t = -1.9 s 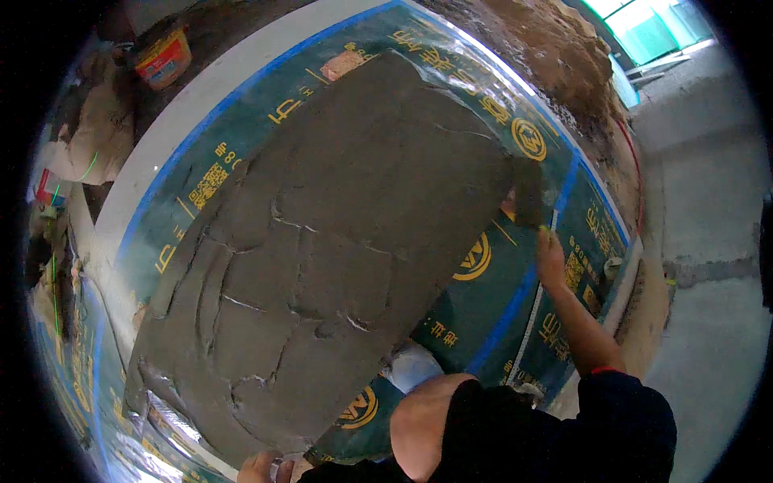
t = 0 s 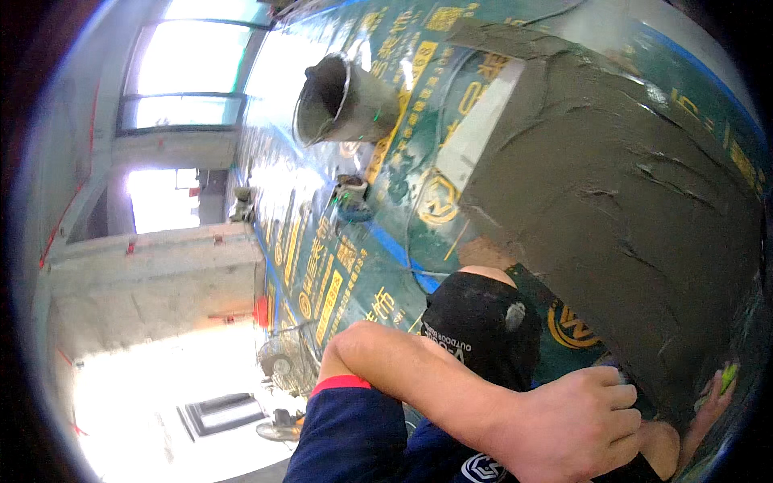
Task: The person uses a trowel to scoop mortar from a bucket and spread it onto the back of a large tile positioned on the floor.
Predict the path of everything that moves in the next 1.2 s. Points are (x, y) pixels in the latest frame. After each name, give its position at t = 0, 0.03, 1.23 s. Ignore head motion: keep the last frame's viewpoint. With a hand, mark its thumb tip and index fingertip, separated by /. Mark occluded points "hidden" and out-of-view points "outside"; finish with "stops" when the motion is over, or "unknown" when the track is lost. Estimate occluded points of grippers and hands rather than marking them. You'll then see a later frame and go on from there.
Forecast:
trowel with yellow-green handle: (726, 379) (727, 370) (353, 81)
left hand: outside/(604, 448) (598, 479)/(596, 440) (59, 338)/(74, 312)
right hand: (698, 338)/(710, 325) (699, 333)/(710, 320) (358, 82)/(351, 76)

